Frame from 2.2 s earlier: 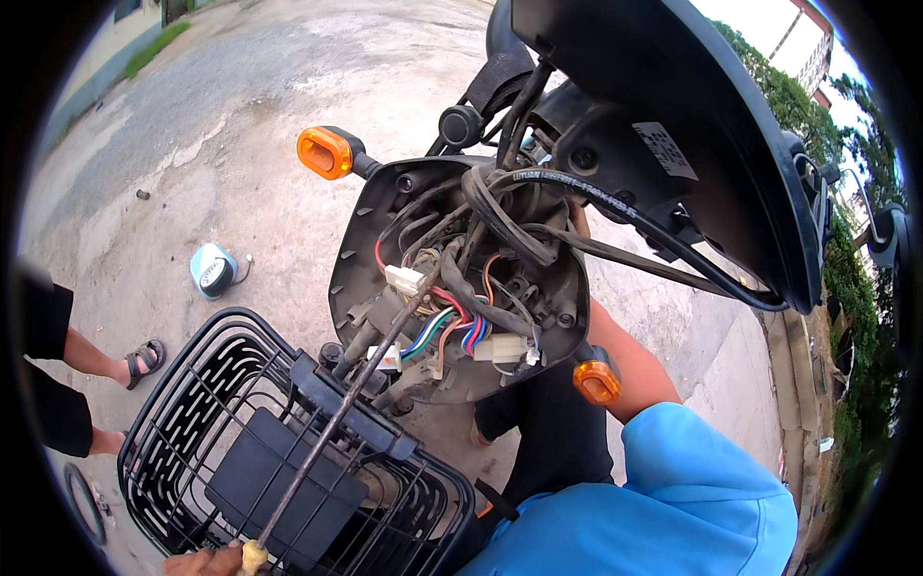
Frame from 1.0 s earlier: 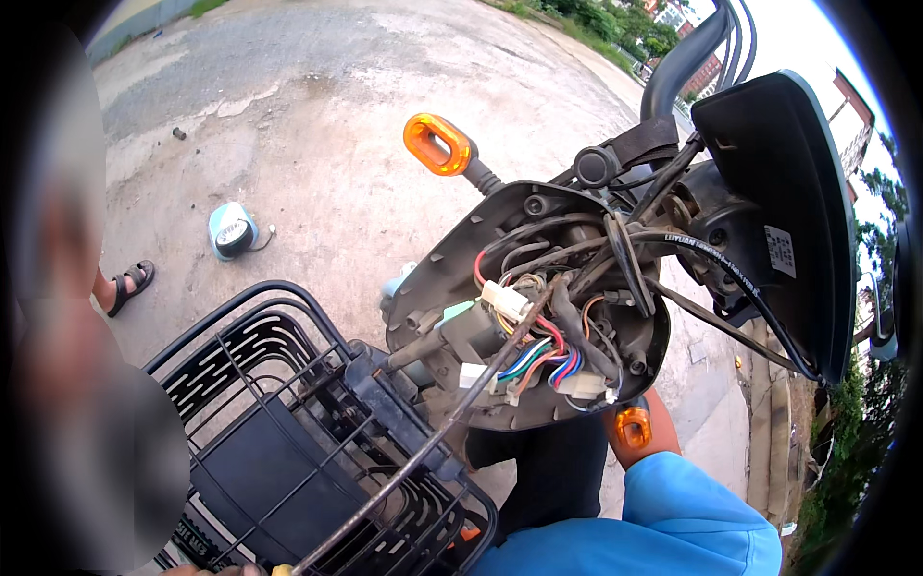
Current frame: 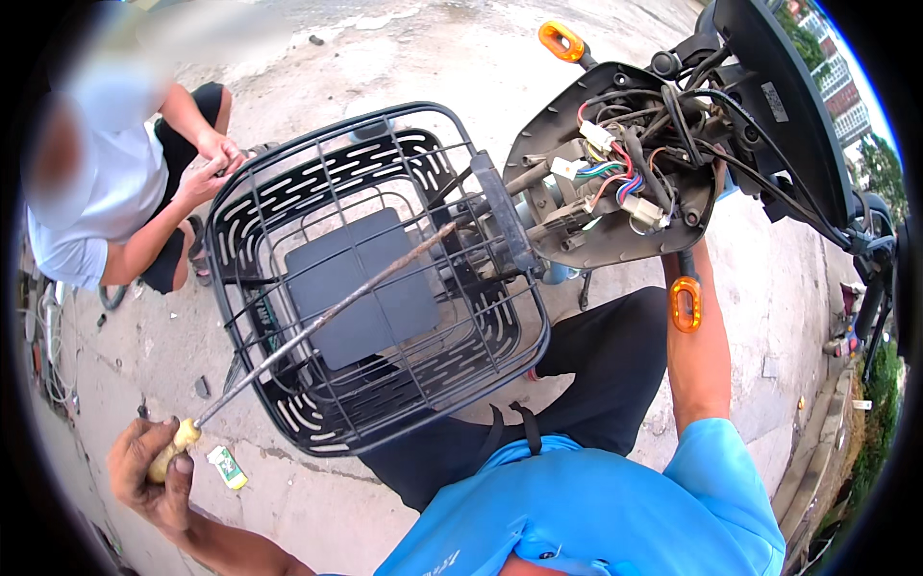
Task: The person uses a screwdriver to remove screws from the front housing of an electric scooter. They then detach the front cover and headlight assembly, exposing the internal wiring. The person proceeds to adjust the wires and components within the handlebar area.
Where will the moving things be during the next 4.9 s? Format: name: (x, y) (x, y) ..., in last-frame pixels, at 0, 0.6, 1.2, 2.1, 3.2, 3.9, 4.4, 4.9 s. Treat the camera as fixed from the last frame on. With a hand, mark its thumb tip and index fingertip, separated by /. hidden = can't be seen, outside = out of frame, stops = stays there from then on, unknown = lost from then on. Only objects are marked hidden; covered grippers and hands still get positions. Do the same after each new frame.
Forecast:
long screwdriver with yellow handle: (296, 340) (196, 420) (181, 388) (185, 404) (163, 321) (180, 286) (173, 305) (97, 383)
black wire basket lid: (372, 276) (372, 276) (372, 276) (372, 276) (368, 257) (368, 257) (365, 259) (327, 249)
left hand: (187, 464)/(164, 428) (199, 525)/(190, 505) (206, 502)/(196, 484) (220, 519)/(213, 498) (245, 360)/(233, 352) (257, 338)/(233, 335) (250, 335)/(228, 335) (178, 433)/(166, 432)

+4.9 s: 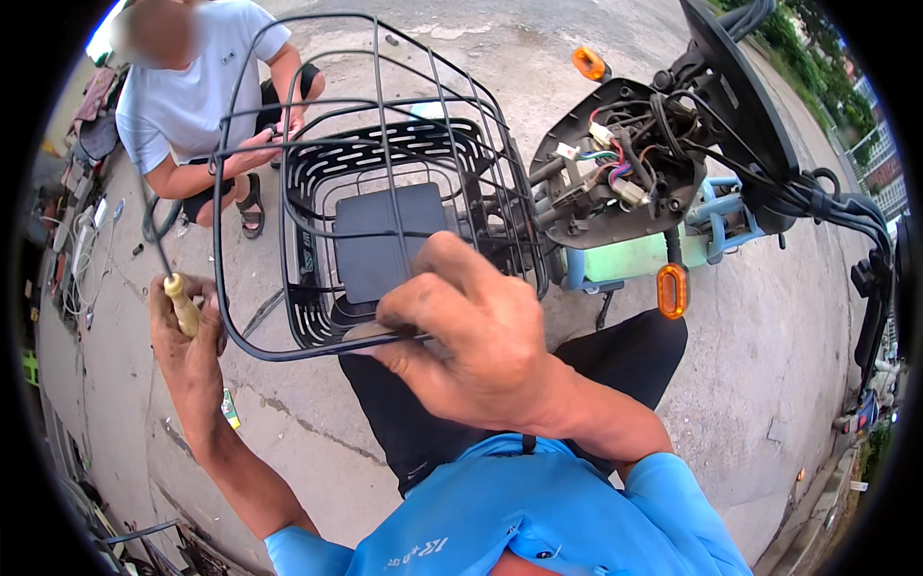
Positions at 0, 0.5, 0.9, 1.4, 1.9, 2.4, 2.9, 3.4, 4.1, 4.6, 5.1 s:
long screwdriver with yellow handle: (153, 230) (353, 275) (390, 232) (382, 242) (400, 231) (402, 230) (405, 230) (410, 220) (408, 215) (403, 207) (397, 206)
black wire basket lid: (378, 187) (659, 124) (661, 136) (670, 157) (676, 158) (675, 160) (675, 160) (675, 160) (679, 150) stops
left hand: (206, 294)/(193, 295) (272, 343)/(261, 323) (321, 267)/(316, 250) (280, 279)/(270, 267) (322, 261)/(313, 246) unknown
right hand: (371, 341)/(395, 313) (699, 271)/(710, 223) (716, 280)/(756, 233) (704, 283)/(762, 246) (693, 280)/(759, 249) (694, 280)/(759, 249) unknown

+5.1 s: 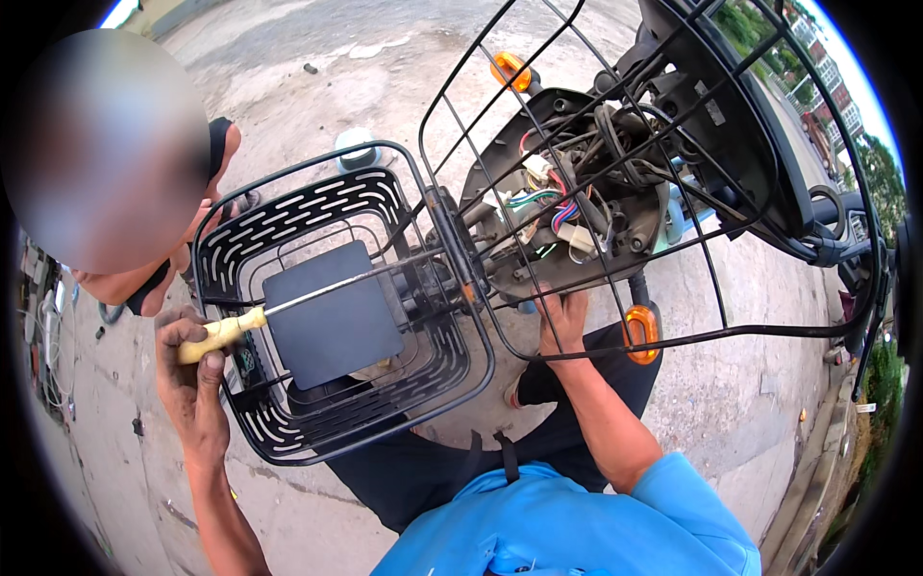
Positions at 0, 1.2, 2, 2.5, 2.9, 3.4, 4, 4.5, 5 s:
long screwdriver with yellow handle: (309, 297) (314, 307) (313, 299) (310, 299) (302, 307) (311, 298) (313, 304) (313, 313) (302, 320)
left hand: (216, 351)/(201, 333) (201, 343)/(214, 332) (197, 352)/(204, 336) (197, 346)/(206, 327) (194, 353)/(199, 321) (185, 344)/(199, 322) (190, 338)/(208, 323) (179, 338)/(204, 315) (184, 355)/(206, 330)
right hand: (541, 280)/(545, 266) (528, 286)/(534, 277) (525, 284)/(534, 272) (529, 280)/(538, 256) (532, 282)/(543, 251) (515, 293)/(482, 282) (518, 268)/(499, 258) (505, 265)/(487, 253) (473, 276)/(483, 256)

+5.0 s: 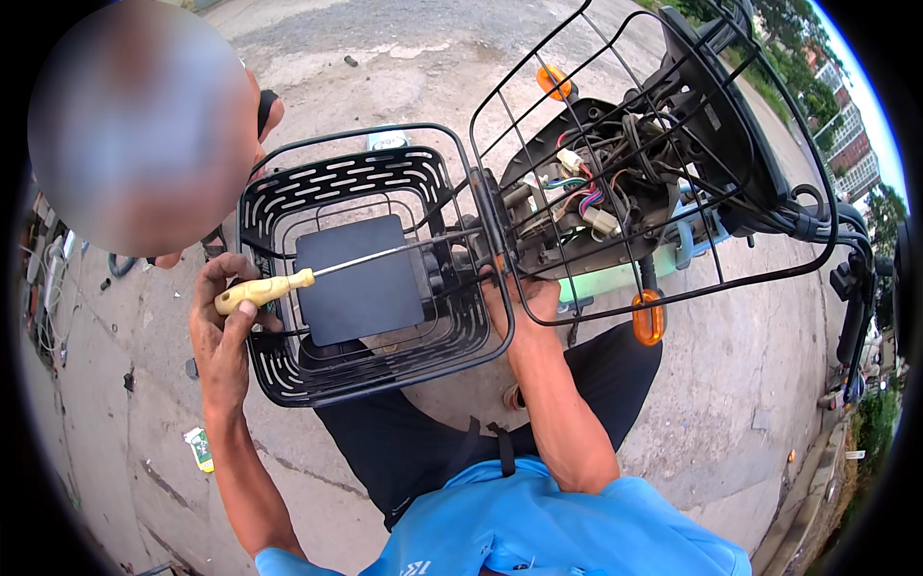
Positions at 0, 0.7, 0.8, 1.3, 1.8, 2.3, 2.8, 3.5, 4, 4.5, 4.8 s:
long screwdriver with yellow handle: (346, 264) (355, 268) (354, 267) (347, 280) (302, 280) (294, 235) (369, 270) (380, 275) (383, 273) (379, 291) (379, 293)
white connector with colored wires: (600, 220) (600, 220) (600, 220) (600, 220) (600, 220) (600, 220) (600, 220) (600, 220) (612, 230) (624, 239) (609, 239)
left hand: (223, 273)/(247, 260) (235, 272)/(257, 288) (234, 275)/(256, 292) (211, 291)/(239, 310) (166, 323)/(194, 329) (130, 340)/(153, 320) (178, 317)/(202, 299) (196, 325)/(210, 303) (219, 299)/(230, 280) (188, 301)/(205, 288) (149, 308)/(166, 288)
right hand: (498, 265)/(509, 247) (535, 242)/(517, 240) (536, 242)/(516, 241) (535, 240)/(518, 233) (534, 272)/(515, 257) (640, 307)/(636, 278) (609, 379)/(614, 348) (657, 246)/(687, 203) (598, 255)/(608, 174) (611, 262)/(625, 216) (608, 260)/(607, 187)

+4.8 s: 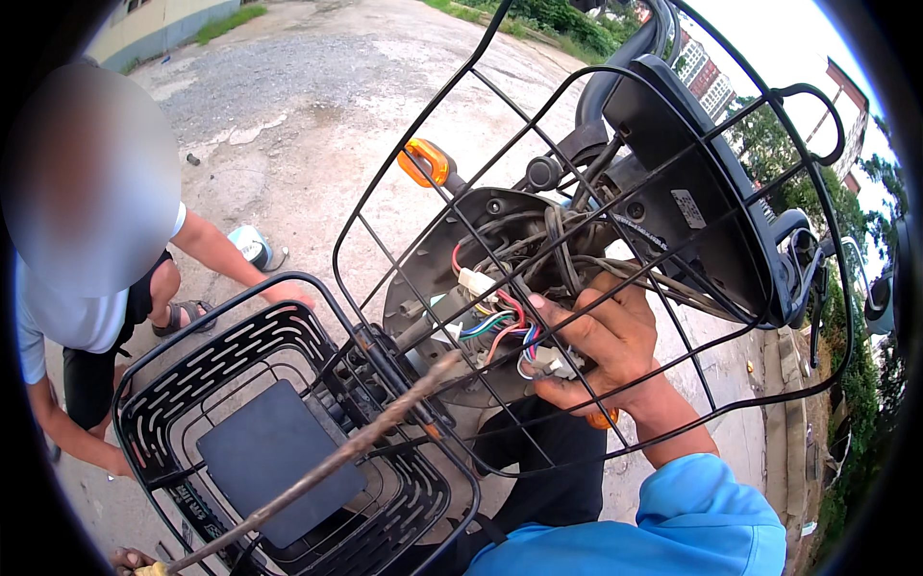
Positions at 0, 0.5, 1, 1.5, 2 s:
long screwdriver with yellow handle: (310, 478) (293, 414) (294, 383) (314, 393) (273, 380)
right hand: (547, 367)/(533, 302) (543, 372)/(541, 320) (540, 368)/(537, 325) (541, 367)/(537, 324) (535, 373)/(540, 315)

